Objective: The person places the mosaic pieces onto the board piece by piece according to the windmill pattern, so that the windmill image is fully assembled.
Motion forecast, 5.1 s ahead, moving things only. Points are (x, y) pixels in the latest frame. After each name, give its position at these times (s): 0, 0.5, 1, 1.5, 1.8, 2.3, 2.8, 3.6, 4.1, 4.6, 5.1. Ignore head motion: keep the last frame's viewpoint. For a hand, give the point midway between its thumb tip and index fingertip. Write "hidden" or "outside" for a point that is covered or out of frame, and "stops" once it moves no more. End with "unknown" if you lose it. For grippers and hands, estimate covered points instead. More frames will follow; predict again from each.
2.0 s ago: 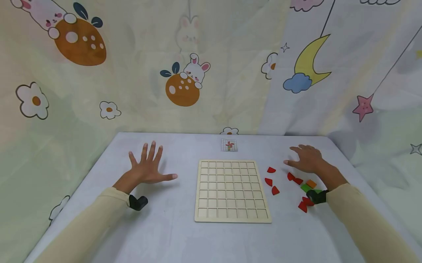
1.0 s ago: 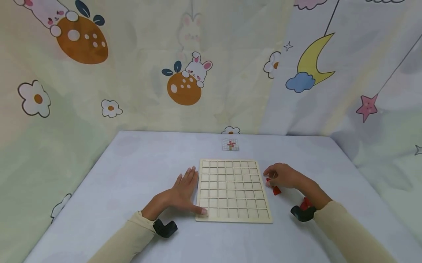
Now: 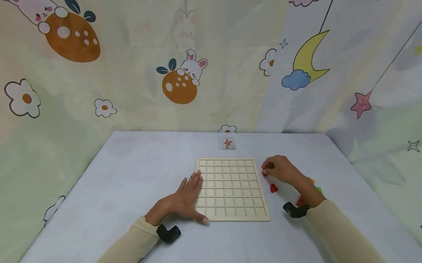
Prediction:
red quarter-circle mosaic piece: (264, 174) (255, 167) (244, 165) (234, 165) (228, 168) stops
right hand: (265, 171) (257, 165) (247, 163) (237, 164) (231, 166) (229, 167) (230, 166) (240, 163) (256, 161) (267, 164) (270, 165)

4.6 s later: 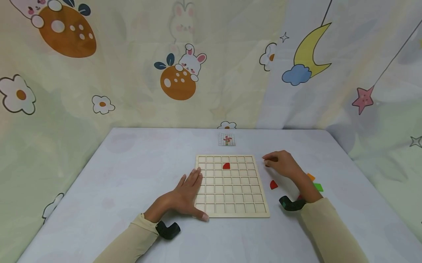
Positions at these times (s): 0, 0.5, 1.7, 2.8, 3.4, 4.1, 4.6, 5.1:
red quarter-circle mosaic piece: hidden (268, 164) (268, 164) (264, 161) (251, 161) (233, 167) (225, 172) (226, 172)
right hand: (267, 161) (270, 162) (270, 164) (266, 162) (253, 161) (234, 166) (228, 171) (228, 172)

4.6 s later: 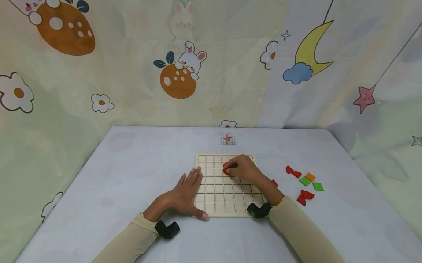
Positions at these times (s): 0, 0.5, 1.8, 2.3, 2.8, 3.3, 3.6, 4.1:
right hand: (228, 171) (228, 172) (250, 171) (265, 176) (274, 182) (274, 185) (274, 183) (272, 177)

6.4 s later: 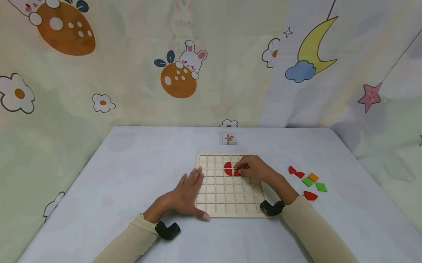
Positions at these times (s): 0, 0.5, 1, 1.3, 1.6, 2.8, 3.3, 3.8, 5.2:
red quarter-circle mosaic piece: (292, 170) (292, 170) (292, 170) hidden hidden (289, 169) (288, 168) (288, 168) (258, 166)
right hand: (238, 170) (242, 168) (254, 168) (269, 167) (281, 165) (290, 172) (289, 171) (288, 171) (259, 165)

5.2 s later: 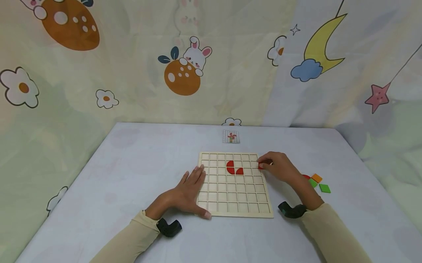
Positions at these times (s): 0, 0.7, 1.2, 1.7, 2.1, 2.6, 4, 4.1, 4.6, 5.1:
red quarter-circle mosaic piece: (260, 166) (247, 170) stops
red quarter-circle mosaic piece: (306, 177) (306, 177) (306, 177) (306, 177) (306, 177) hidden (305, 174) (305, 173) (302, 167) (284, 164)
right hand: (262, 164) (247, 167) (247, 169) (249, 168) (259, 167) (284, 171) (306, 176) (306, 175) (301, 170) (285, 163)

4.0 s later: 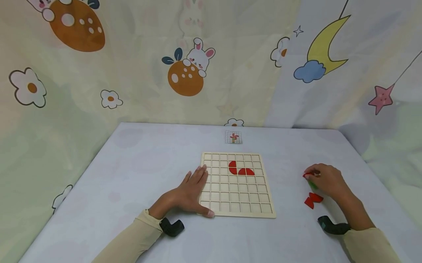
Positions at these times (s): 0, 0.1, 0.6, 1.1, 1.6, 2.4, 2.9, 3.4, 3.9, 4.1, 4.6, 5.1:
red quarter-circle mosaic piece: (307, 175) (307, 174) (304, 168) (287, 165) (267, 165) (232, 169) (224, 176) stops
right hand: (308, 177) (308, 176) (304, 171) (287, 164) (267, 166) (234, 172) (225, 175) (225, 178) (227, 178) (230, 177) (241, 178) (259, 183)

